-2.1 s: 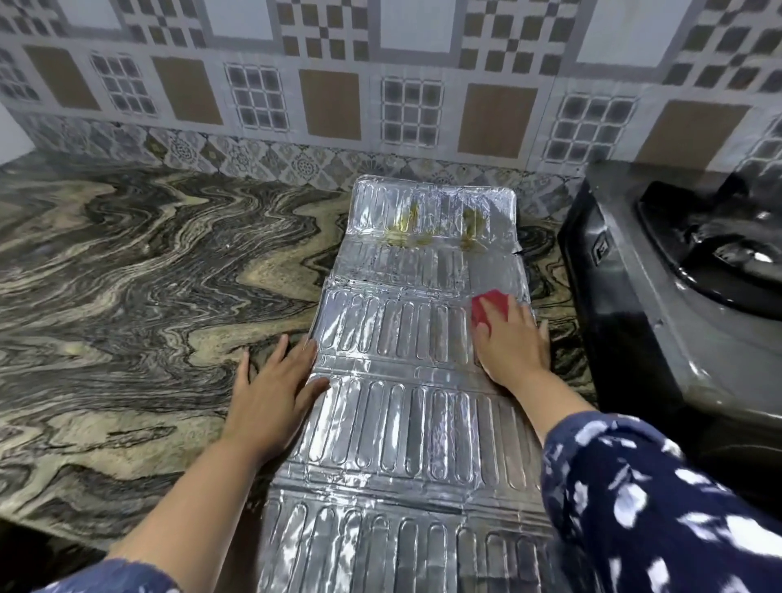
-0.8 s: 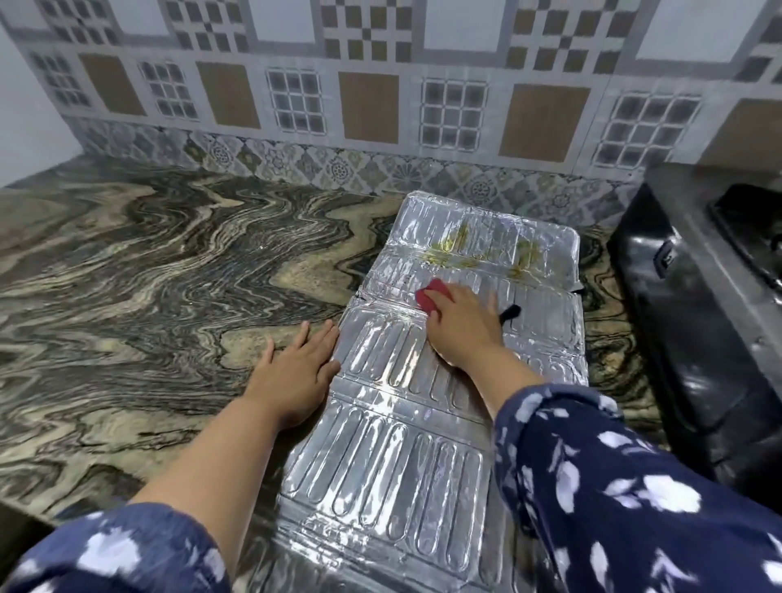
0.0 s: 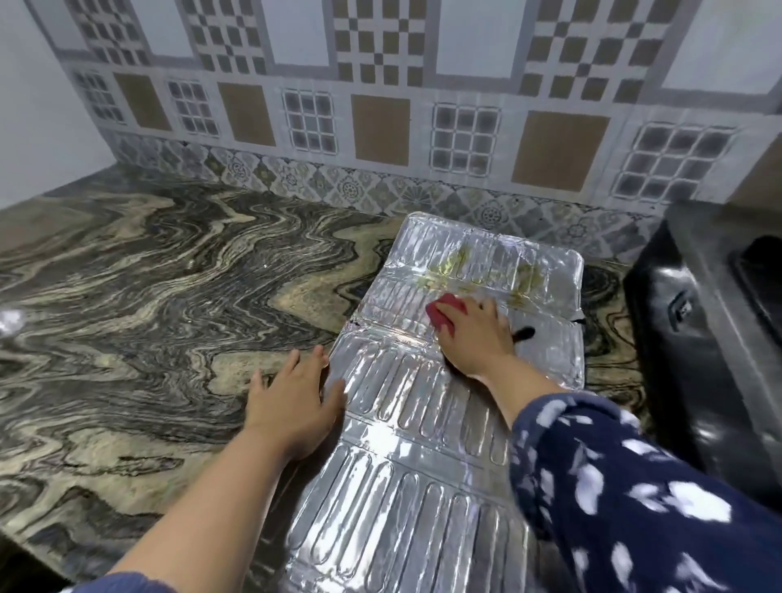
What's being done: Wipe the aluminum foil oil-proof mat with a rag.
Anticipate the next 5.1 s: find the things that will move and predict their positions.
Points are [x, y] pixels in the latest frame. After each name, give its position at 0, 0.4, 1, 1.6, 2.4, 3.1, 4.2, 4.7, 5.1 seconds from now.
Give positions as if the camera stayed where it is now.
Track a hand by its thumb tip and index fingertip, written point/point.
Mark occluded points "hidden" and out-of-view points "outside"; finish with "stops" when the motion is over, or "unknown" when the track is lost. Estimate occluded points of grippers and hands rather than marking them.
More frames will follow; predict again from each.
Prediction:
aluminum foil oil-proof mat: [434, 452] [477, 432] [452, 437] [463, 396] [486, 373] [437, 350] [445, 364] [461, 396] [486, 439]
red rag with black trim: [445, 312] [513, 315] [444, 322] [518, 266] [495, 268] [433, 240] [414, 256] [453, 314] [467, 336]
left hand: [343, 376]/[321, 340] [389, 327]/[369, 300] [391, 336]/[369, 302] [393, 335]/[370, 300] [393, 320]/[370, 289] [400, 321]/[377, 281] [400, 321]/[376, 283] [402, 315]/[381, 271] [431, 326]/[425, 323]
right hand: [445, 321]/[441, 298] [488, 339]/[488, 309] [438, 346]/[433, 315] [493, 285]/[518, 265] [479, 305]/[471, 274] [428, 257]/[427, 246] [405, 281]/[395, 266] [452, 307]/[443, 289] [463, 329]/[467, 327]

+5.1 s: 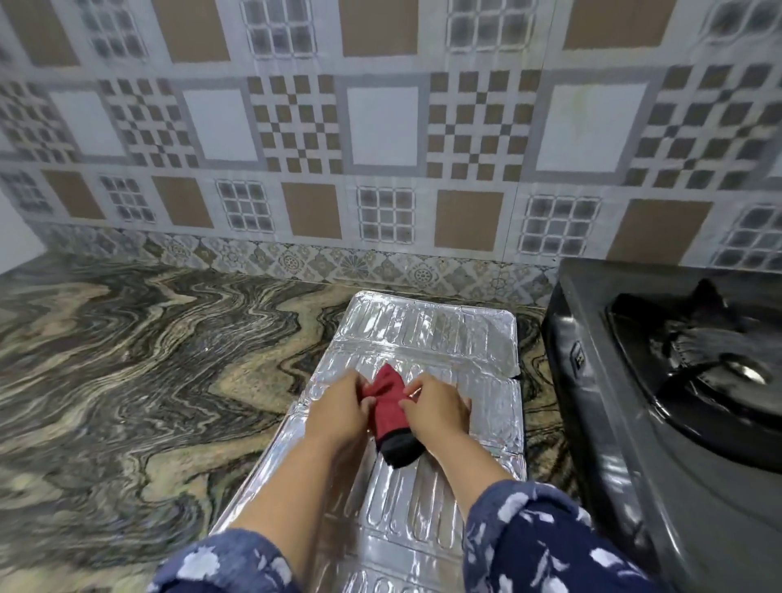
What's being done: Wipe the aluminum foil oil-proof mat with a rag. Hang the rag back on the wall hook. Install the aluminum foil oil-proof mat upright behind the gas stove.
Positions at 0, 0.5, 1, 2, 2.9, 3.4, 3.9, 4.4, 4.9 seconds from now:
aluminum foil oil-proof mat: [393, 526] [393, 526] [393, 526] hidden outside outside outside hidden hidden
red rag with black trim: [391, 413] [399, 300] [480, 120] outside outside stops
left hand: [372, 394]/[366, 392] [379, 266]/[368, 266] [461, 47]/[487, 25] outside [226, 481]/[231, 447] outside outside outside outside
right hand: [401, 394]/[404, 391] [414, 258]/[395, 240] [517, 66]/[503, 29] outside [298, 456]/[283, 440] outside [72, 560]/[65, 562] outside outside

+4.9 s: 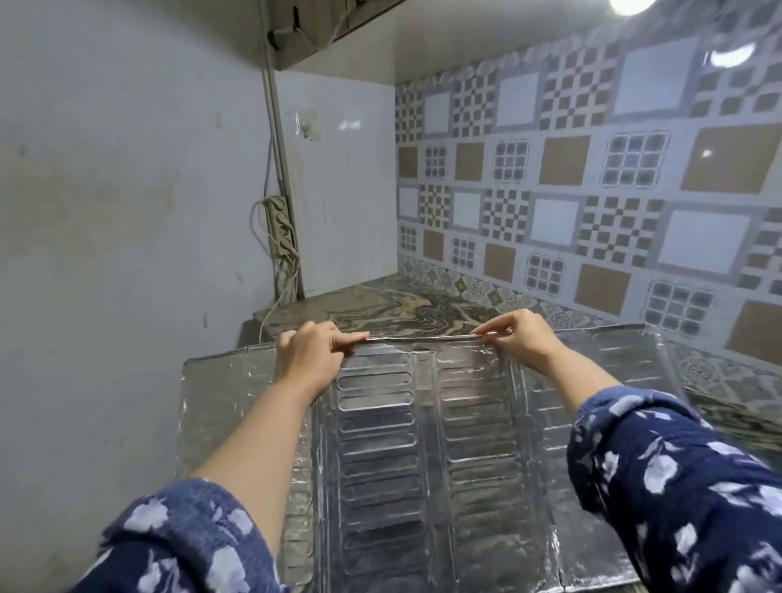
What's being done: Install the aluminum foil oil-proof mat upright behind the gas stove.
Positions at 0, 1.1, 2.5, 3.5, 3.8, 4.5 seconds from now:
aluminum foil oil-proof mat: [430, 465] [448, 355] outside outside outside outside
left hand: [346, 339]/[367, 323] [375, 285]/[391, 272] outside outside outside outside
right hand: [480, 340]/[471, 335] [517, 277]/[508, 267] outside outside outside outside

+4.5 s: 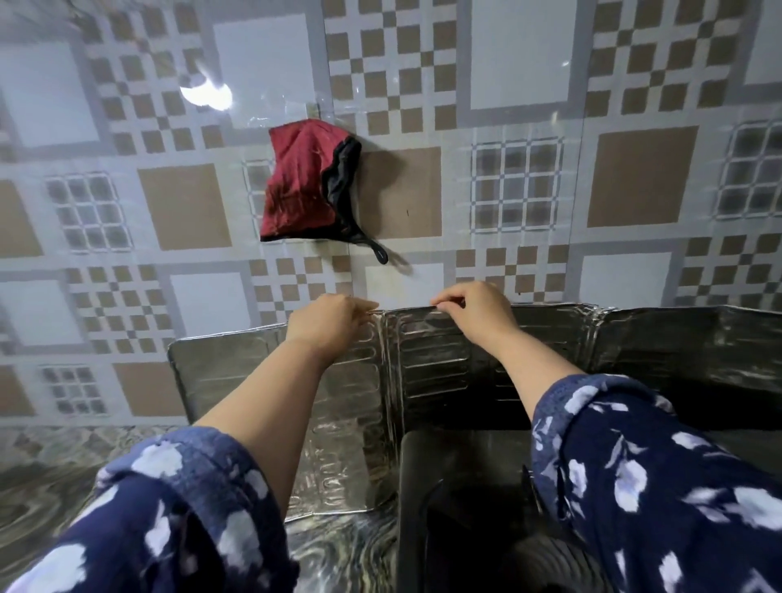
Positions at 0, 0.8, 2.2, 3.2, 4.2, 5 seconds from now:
aluminum foil oil-proof mat: [470, 385] [461, 382] [454, 399] [450, 407] [438, 405] [434, 400]
left hand: [363, 311]/[377, 299] [354, 325]/[372, 313] [357, 350]/[356, 334] [342, 339]/[348, 340] [347, 367]/[342, 346] [335, 341]/[334, 328]
right hand: [437, 301]/[428, 302] [412, 301]/[403, 306] [409, 309]/[385, 320] [403, 323]/[387, 307] [404, 316]/[381, 314] [400, 322]/[374, 304]

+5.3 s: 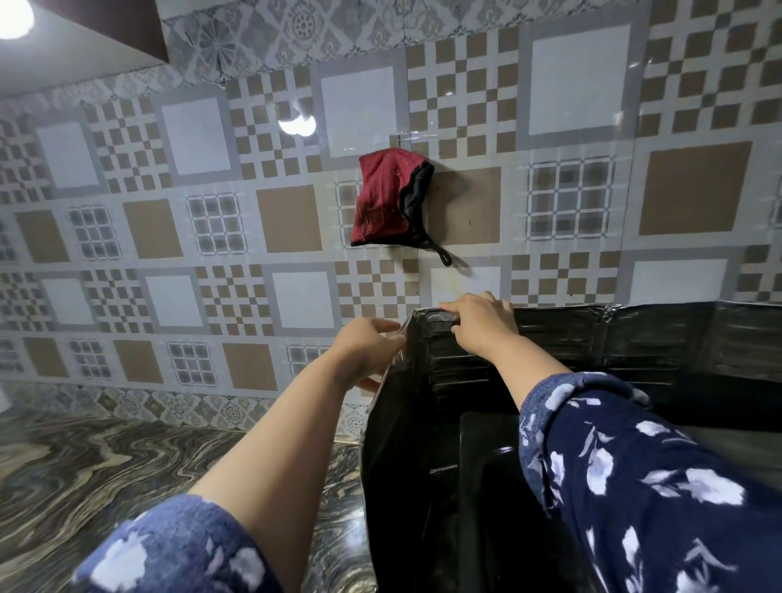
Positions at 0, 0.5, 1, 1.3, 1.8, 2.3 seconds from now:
aluminum foil oil-proof mat: [483, 381] [486, 394] [495, 378] [508, 377] [531, 381] [532, 399]
left hand: [409, 331]/[404, 319] [404, 344]/[391, 326] [405, 355]/[402, 326] [409, 349]/[410, 324] [447, 336]/[442, 317] [428, 315]/[421, 327]
right hand: [461, 320]/[437, 299] [457, 343]/[438, 324] [488, 313]/[456, 300] [511, 308]/[472, 300] [534, 311]/[497, 295] [501, 335]/[480, 312]

